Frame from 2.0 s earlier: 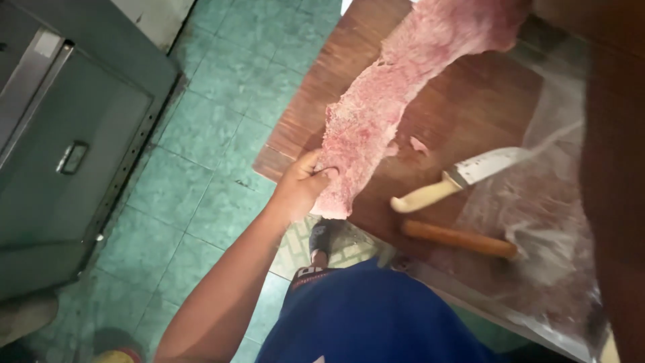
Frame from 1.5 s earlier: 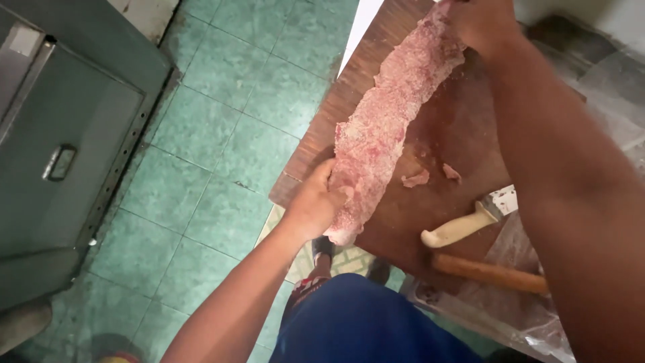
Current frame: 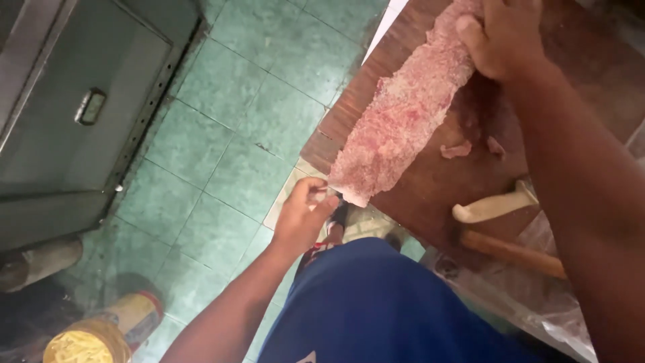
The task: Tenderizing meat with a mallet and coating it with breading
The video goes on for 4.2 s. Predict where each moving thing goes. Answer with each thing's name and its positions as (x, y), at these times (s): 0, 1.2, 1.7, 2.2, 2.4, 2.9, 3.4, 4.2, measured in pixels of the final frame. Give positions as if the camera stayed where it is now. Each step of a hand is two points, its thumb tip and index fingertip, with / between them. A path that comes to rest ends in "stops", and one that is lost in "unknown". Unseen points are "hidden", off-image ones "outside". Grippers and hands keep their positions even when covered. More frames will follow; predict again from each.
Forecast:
long flattened meat strip: (411, 106) (428, 79) (429, 80) (428, 81) (437, 87) stops
white-handled knife: (524, 194) (524, 194) (524, 194) (524, 194) (524, 194) (524, 194) (508, 129) (529, 108)
wooden-handled mallet with plastic-wrapped head: (539, 262) (539, 262) (539, 262) (539, 262) (539, 262) (539, 262) (539, 262) (524, 189)
left hand: (334, 198)/(327, 186) outside unknown
right hand: (467, 23)/(480, 6) (471, 51)/(511, 7) (473, 49)/(516, 3) (469, 50)/(513, 10) (471, 53)/(517, 13) (578, 69)/(597, 33) outside outside

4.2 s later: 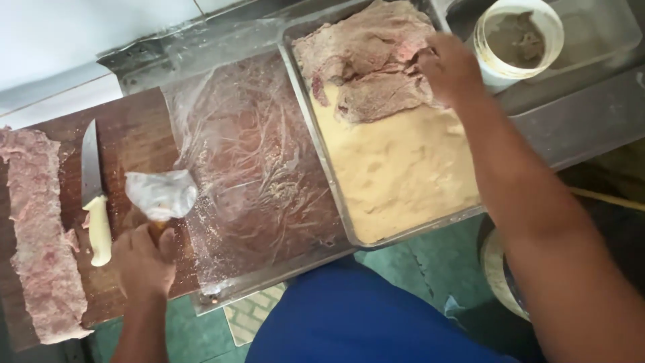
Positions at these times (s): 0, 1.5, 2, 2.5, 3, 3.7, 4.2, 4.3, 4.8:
tapered breaded meat cutlet: (378, 35) hidden hidden hidden (191, 163) (208, 161) (208, 165) (205, 167) (234, 161)
left hand: (170, 231)/(159, 239) (181, 223)/(157, 229) (179, 219)/(158, 226) (176, 220)/(153, 225) (174, 221)/(152, 228) (174, 223)/(151, 226) (172, 222)/(149, 224) (172, 222)/(149, 223) (179, 206)/(166, 197)

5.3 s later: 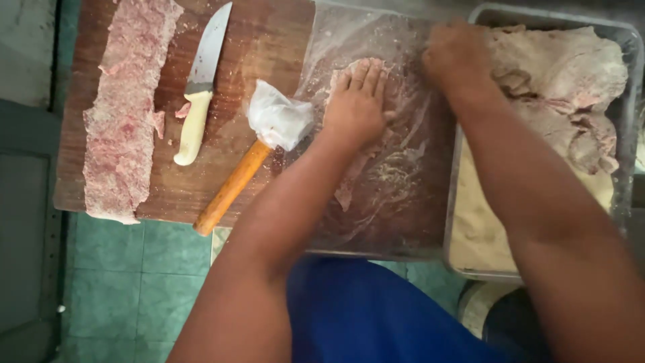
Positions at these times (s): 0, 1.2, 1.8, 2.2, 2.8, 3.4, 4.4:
wooden-handled mallet with plastic-wrapped head: (257, 153) (257, 153) (261, 152) (262, 146) (317, 125) (335, 65) (337, 101)
tapered breaded meat cutlet: (358, 131) (359, 91) (351, 86) (349, 84) (358, 77) stops
left hand: (400, 109)/(386, 70) (337, 29)/(331, 7) (267, 172)/(244, 140) (266, 172)/(243, 140) (318, 150)/(308, 117) (339, 94)/(323, 76) (345, 124)/(326, 113)
right hand: (431, 51)/(436, 50) (379, 19)/(389, 25) (375, 100)/(370, 99) (367, 93)/(375, 92) (346, 157)/(360, 131) (336, 167)/(351, 135) (337, 168)/(352, 141)

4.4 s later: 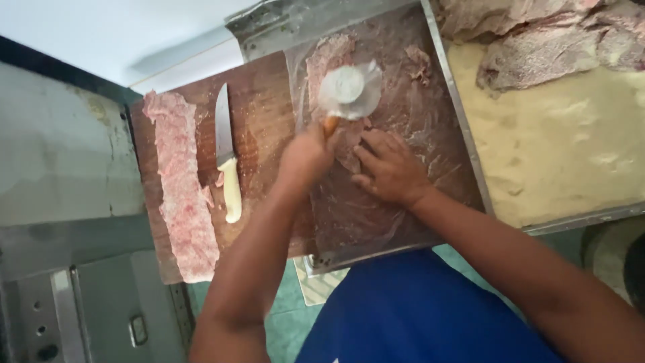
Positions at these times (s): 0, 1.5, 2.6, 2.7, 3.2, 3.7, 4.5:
wooden-handled mallet with plastic-wrapped head: (331, 123) (298, 76) (320, 142) (326, 158) (330, 199) (279, 172) (276, 163)
left hand: (342, 140)/(325, 137) (314, 95)/(297, 95) (333, 158)/(316, 150) (334, 170)/(317, 169) (343, 209)/(327, 207) (302, 181)/(265, 168) (311, 177)/(262, 158)
right hand: (354, 179)/(358, 150) (349, 181)/(353, 142) (363, 164)/(367, 130) (371, 161)/(370, 125) (378, 153)/(372, 118) (345, 50)/(344, 49) (373, 64)/(379, 57)

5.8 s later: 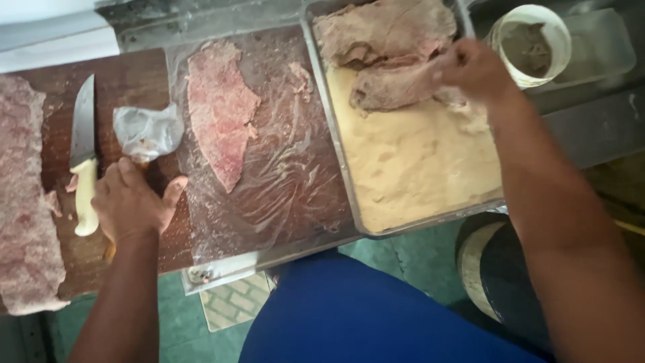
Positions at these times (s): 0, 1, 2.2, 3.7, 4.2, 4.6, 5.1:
wooden-handled mallet with plastic-wrapped head: (139, 166) (130, 169) (130, 169) (157, 168) (202, 154) (197, 194) (189, 187)
small oblong breaded meat slice: (456, 93) (213, 191) (224, 203) (199, 222) stops
left hand: (185, 176)/(130, 162) (238, 215)/(234, 193) (223, 210)/(217, 211) (157, 190)/(148, 175) (202, 168)/(193, 161) (194, 211)/(180, 194) (186, 209)/(179, 194)
right hand: (438, 77)/(453, 70) (222, 155)/(221, 153) (238, 138)/(235, 137) (228, 215)/(238, 182) (236, 216)/(246, 183) (250, 204)/(257, 188) (248, 203)/(247, 184)

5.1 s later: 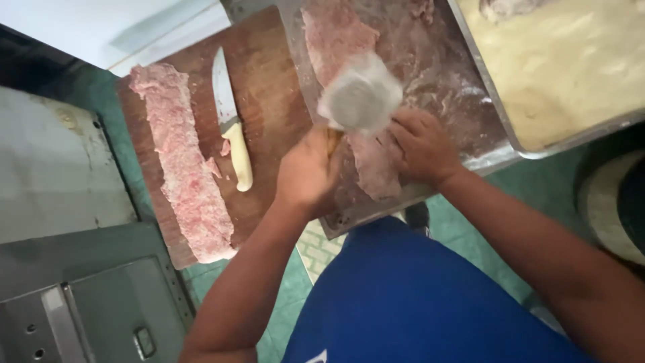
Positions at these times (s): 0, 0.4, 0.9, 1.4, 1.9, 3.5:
wooden-handled mallet with plastic-wrapped head: (336, 133) (355, 91) (340, 169) (357, 184) (360, 194) (309, 191)
left hand: (341, 153)/(328, 142) (360, 104)/(344, 100) (352, 178)/(333, 161) (356, 201)/(340, 190) (364, 203)/(346, 201) (322, 192)/(310, 191)
right hand: (390, 142)/(388, 123) (391, 142)/(388, 123) (392, 140)/(392, 126) (393, 144)/(388, 127) (387, 140)/(383, 124) (613, 42)/(613, 47)

